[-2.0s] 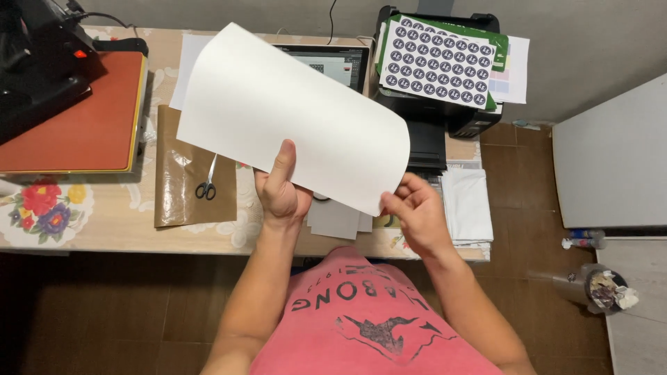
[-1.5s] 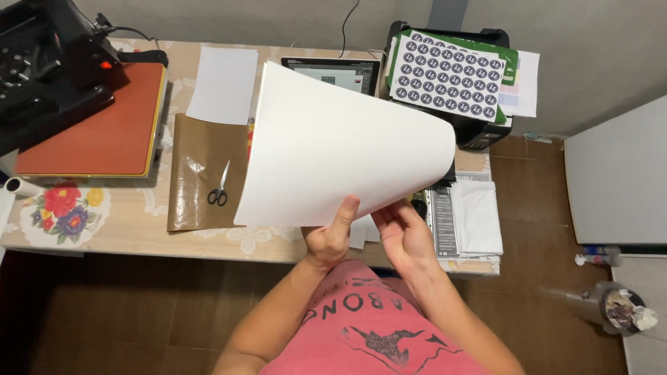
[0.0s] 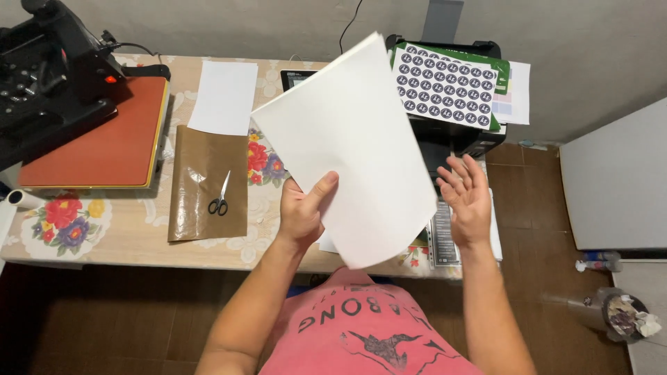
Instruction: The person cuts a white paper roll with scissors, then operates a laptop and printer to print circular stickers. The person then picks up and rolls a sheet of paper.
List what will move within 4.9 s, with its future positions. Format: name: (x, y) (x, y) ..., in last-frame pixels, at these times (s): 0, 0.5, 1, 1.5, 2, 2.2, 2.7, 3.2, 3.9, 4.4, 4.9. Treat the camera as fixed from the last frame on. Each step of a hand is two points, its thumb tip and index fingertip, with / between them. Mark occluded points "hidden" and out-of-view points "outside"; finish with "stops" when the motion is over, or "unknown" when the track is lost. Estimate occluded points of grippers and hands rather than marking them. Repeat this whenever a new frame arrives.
white paper sheets: (352, 151) (366, 229) (363, 233) (377, 227) (383, 229) (383, 231) (379, 219) (361, 197) (376, 200) (369, 177) (400, 178)
left hand: (333, 170)/(333, 163) (341, 207)/(344, 192) (325, 221)/(315, 192) (335, 227)/(332, 202) (338, 245)/(330, 210) (348, 257)/(331, 215) (321, 235)/(318, 195) (319, 204)/(331, 188) (389, 243)/(351, 197) (380, 237)/(350, 191) (370, 221)/(357, 189)
right hand: (445, 185)/(467, 156) (424, 149)/(416, 136) (397, 143)/(394, 136) (435, 154)/(393, 130) (439, 140)/(394, 123) (435, 142)/(394, 127) (449, 193)/(436, 182) (390, 177)/(378, 178) (368, 196)/(365, 192) (373, 189)/(373, 176) (352, 205)/(372, 187)

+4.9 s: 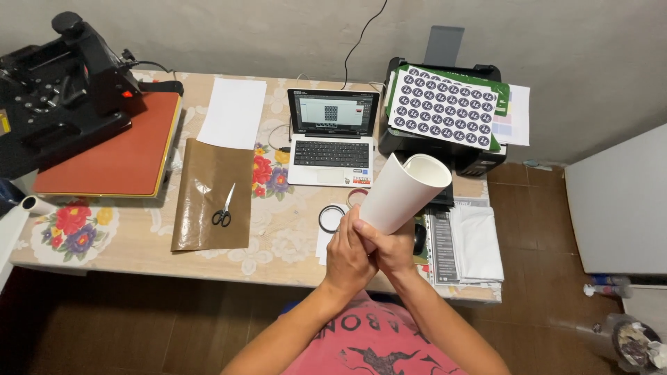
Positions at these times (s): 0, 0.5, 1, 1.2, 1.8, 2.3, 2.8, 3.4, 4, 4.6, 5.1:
white paper sheets: (401, 198) (405, 201) (401, 193) (403, 192) (403, 196) (407, 192) (406, 190) (402, 189) (404, 214) (369, 207) (357, 202)
left hand: (370, 239)/(358, 207) (369, 234)/(361, 203) (363, 233)/(358, 197) (362, 233)/(358, 200) (383, 279)/(386, 239) (379, 255)/(379, 233) (386, 252)/(377, 230) (367, 237)/(359, 214) (377, 281)/(373, 239) (379, 283)/(374, 231) (271, 228)/(300, 198)
right hand: (353, 222)/(373, 205) (351, 222)/(370, 201) (356, 207)/(372, 202) (351, 199)/(369, 197) (376, 216)/(380, 190) (375, 197)/(387, 179) (380, 195)/(389, 179) (384, 180)/(397, 152) (410, 185)/(420, 169) (396, 209)/(377, 171) (396, 213)/(402, 193)

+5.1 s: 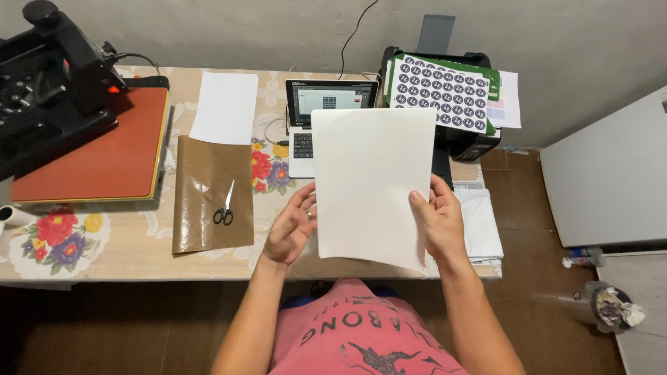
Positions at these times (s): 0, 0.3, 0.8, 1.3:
white paper sheets: (373, 185) (376, 156) (387, 170) (454, 144)
left hand: (292, 215)/(315, 185) (384, 223)/(361, 180) (372, 159)/(382, 154) (449, 111)/(446, 105)
right hand: (414, 193)/(417, 173) (382, 205)/(378, 179) (429, 181)/(456, 143) (483, 146)/(449, 139)

